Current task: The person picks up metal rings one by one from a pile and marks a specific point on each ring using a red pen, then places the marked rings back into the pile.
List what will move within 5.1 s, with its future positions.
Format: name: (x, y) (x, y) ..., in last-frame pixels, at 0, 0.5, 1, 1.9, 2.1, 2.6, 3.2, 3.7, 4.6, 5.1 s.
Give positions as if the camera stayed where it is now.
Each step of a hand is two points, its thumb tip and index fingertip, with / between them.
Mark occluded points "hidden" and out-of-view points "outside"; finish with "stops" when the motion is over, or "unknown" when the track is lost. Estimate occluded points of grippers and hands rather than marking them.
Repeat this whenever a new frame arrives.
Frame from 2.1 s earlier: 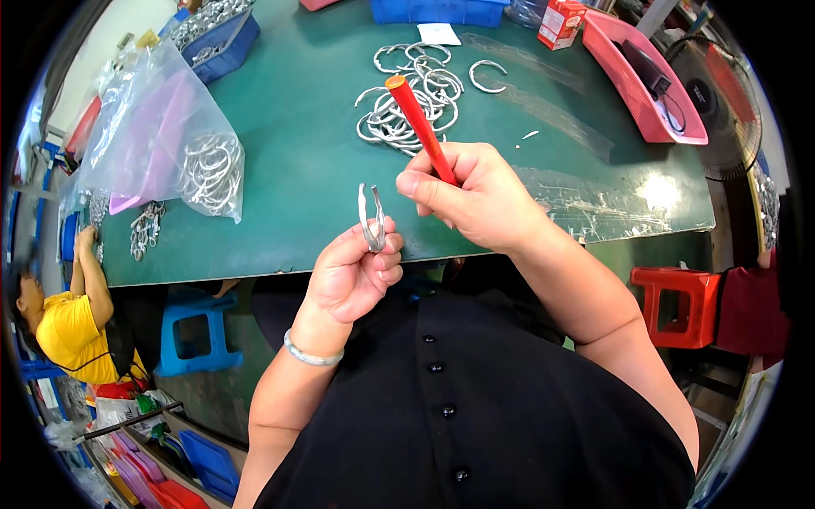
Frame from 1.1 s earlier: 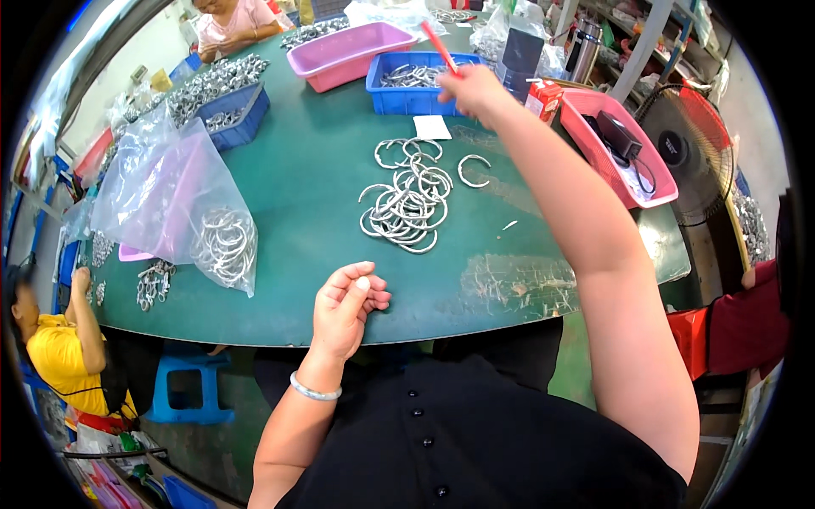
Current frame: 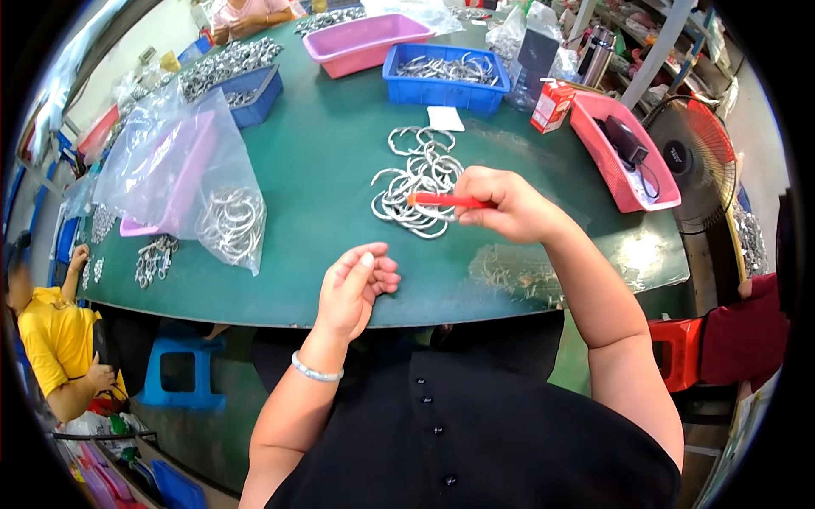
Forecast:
red pencil: (452, 201) (429, 250) (438, 227) (411, 259) (395, 270) (405, 247) (411, 229) (440, 211) (433, 216) (446, 222)
open silver bangle: hidden (396, 267) (395, 271) (378, 283) (374, 283) (382, 282) (393, 277) stops
left hand: (369, 255)/(385, 250) (365, 271)/(379, 271) (365, 276)/(378, 274) (360, 280)/(376, 271) (360, 281)/(378, 270) (366, 283)/(387, 277) (376, 287)/(397, 289) (367, 290)/(370, 278) (372, 288)/(377, 283) (361, 273)/(374, 280)
right hand: (467, 222)/(463, 213) (436, 270)/(425, 251) (426, 275)/(418, 248) (409, 296)/(407, 275) (398, 301)/(396, 287) (400, 284)/(405, 277) (406, 272)/(412, 269) (426, 257)/(418, 249) (423, 260)/(417, 257) (437, 263)/(434, 266)

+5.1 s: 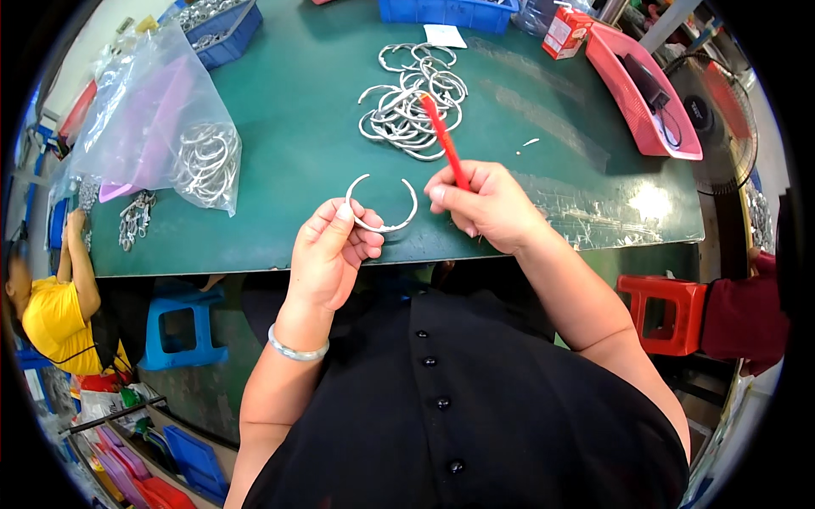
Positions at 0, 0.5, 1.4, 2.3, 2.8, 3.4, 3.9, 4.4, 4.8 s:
red pencil: (446, 143) (499, 182) (495, 192) (486, 202) (493, 194) (496, 193) (518, 191) (501, 208) (506, 200)
open silver bangle: (381, 204) (395, 215) (397, 218) (398, 218) (399, 219) (398, 217) (389, 207) (416, 206) (420, 206)
left hand: (345, 205)/(362, 213) (368, 200)/(377, 212) (371, 200)/(377, 213) (371, 200)/(378, 213) (371, 200)/(380, 213) (369, 200)/(377, 213) (350, 199)/(366, 210) (370, 204)/(393, 203) (381, 206)/(399, 211)
right hand: (436, 190)/(433, 195) (456, 185)/(455, 207) (439, 210)/(449, 217) (431, 225)/(444, 228) (440, 207)/(445, 211) (446, 200)/(449, 207) (489, 168)/(466, 154) (454, 194)/(451, 175) (458, 187)/(455, 171)

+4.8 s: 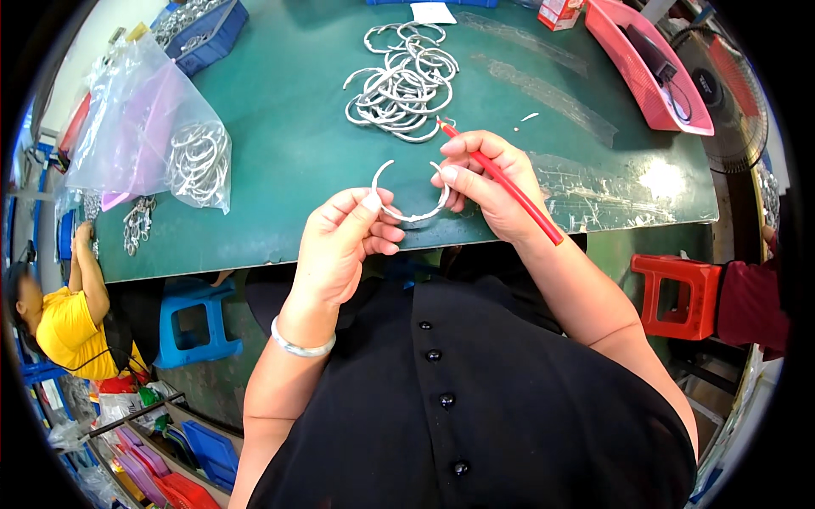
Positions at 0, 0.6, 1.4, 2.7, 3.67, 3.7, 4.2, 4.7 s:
open silver bangle: (410, 191) (412, 196) (392, 187) hidden hidden hidden hidden hidden
open silver bangle: hidden hidden hidden hidden (358, 74) (357, 84) (349, 117) (365, 132)
left hand: (369, 194)/(389, 198) (370, 192)/(386, 206) (359, 192)/(374, 196) (170, 90)/(167, 78) (341, 64)/(335, 70) (339, 69)/(333, 76) (333, 93)/(328, 104) (357, 100)/(353, 113)

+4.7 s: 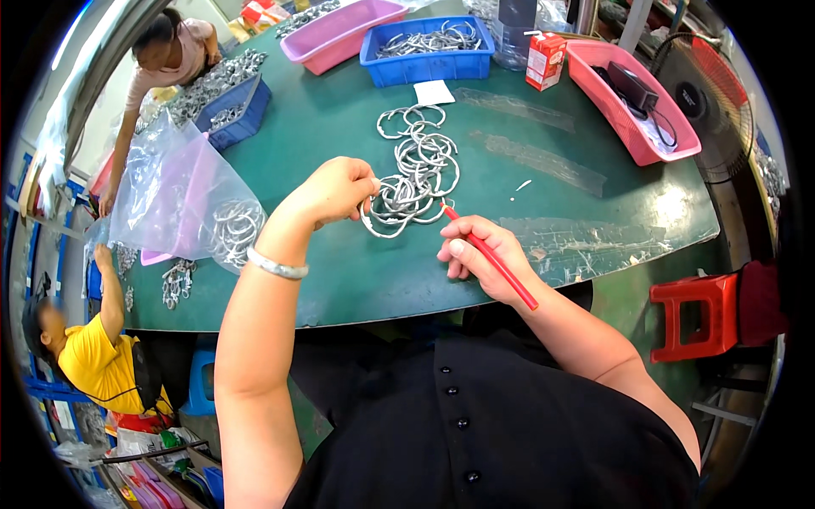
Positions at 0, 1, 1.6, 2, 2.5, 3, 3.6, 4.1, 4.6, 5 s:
red pencil: (492, 257) (493, 263) (494, 262) (492, 263) (488, 271) (467, 285) (467, 276) (467, 140) (466, 113) (473, 119)
open silver bangle: (385, 213) (420, 259) (418, 259) (416, 260) (416, 265) (400, 270) (400, 269) (402, 148) hidden hidden
left hand: (375, 185)/(373, 196) (385, 253)/(400, 254) (377, 260)/(396, 261) (376, 260)/(393, 263) (385, 263)/(398, 255) (384, 263)/(402, 255) (387, 267)/(404, 263) (393, 269)/(402, 251) (397, 270)/(411, 253) (398, 270)/(409, 254)
right hand: (452, 245)/(445, 236) (453, 249)/(446, 251) (452, 245)/(447, 250) (450, 245)/(444, 251) (443, 266)/(441, 259) (417, 285)/(425, 264) (408, 269)/(419, 258) (419, 137)/(420, 147) (441, 114)/(437, 109) (451, 123)/(442, 114)

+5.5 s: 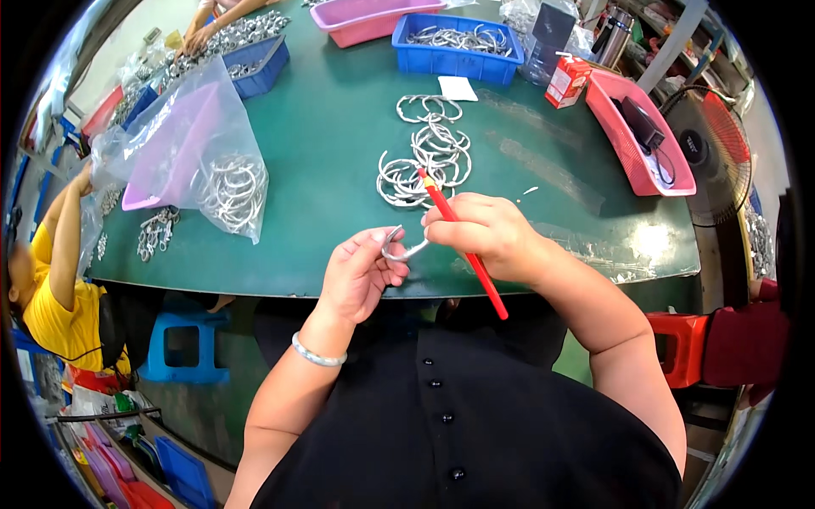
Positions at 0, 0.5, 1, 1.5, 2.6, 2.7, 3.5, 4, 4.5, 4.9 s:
red pencil: (465, 243) (489, 263) (489, 251) (489, 251) (465, 272) (465, 272) (486, 263) stops
open silver bangle: (406, 239) (422, 253) (419, 246) (418, 243) (404, 253) (403, 253) (412, 250) (425, 255) (444, 262) (447, 257)
left hand: (379, 233)/(398, 231) (386, 244)/(402, 231) (381, 250)/(397, 231) (385, 251)/(393, 230) (385, 247)/(397, 230) (385, 247)/(397, 230) (380, 252)/(385, 230) (392, 266)/(397, 249) (414, 283)/(427, 266) (422, 282)/(429, 258)
right hand: (452, 242)/(432, 229) (459, 255)/(455, 236) (457, 240)/(458, 210) (456, 238)/(456, 211) (425, 266)/(433, 230) (423, 268)/(431, 230) (449, 262)/(452, 230) (459, 260)/(463, 232) (458, 258)/(461, 230) (456, 256)/(458, 228)

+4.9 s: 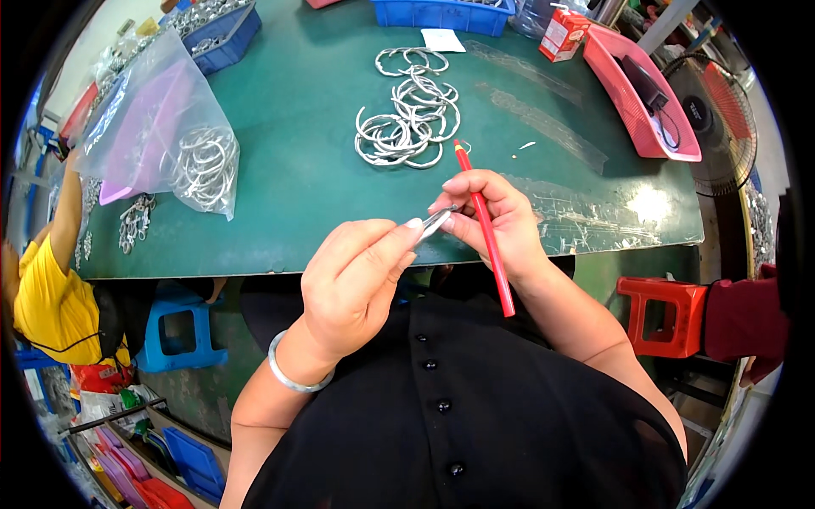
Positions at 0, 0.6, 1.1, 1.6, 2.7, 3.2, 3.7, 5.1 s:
red pencil: (486, 228) (486, 220) (485, 43) (444, 92) (510, 142) (442, 149) (495, 192) (492, 221)
open silver bangle: (434, 223) (418, 216) (426, 40) hidden hidden hidden hidden hidden
open silver bangle: hidden hidden hidden hidden (465, 155) (419, 157) (413, 184) (410, 209)
left hand: (406, 253)/(412, 226) (392, 231)/(394, 200) (357, 182)/(365, 173) (366, 189)/(373, 177) (377, 195)/(379, 180) (415, 158)/(414, 156) (378, 170)/(398, 171) (388, 222)/(414, 226)
right hand: (446, 221)/(446, 189) (445, 213)/(442, 184) (466, 41)/(465, 25) (436, 91)/(438, 75) (477, 149)/(472, 131) (426, 129)/(424, 124) (452, 180)/(457, 169) (431, 197)/(439, 204)

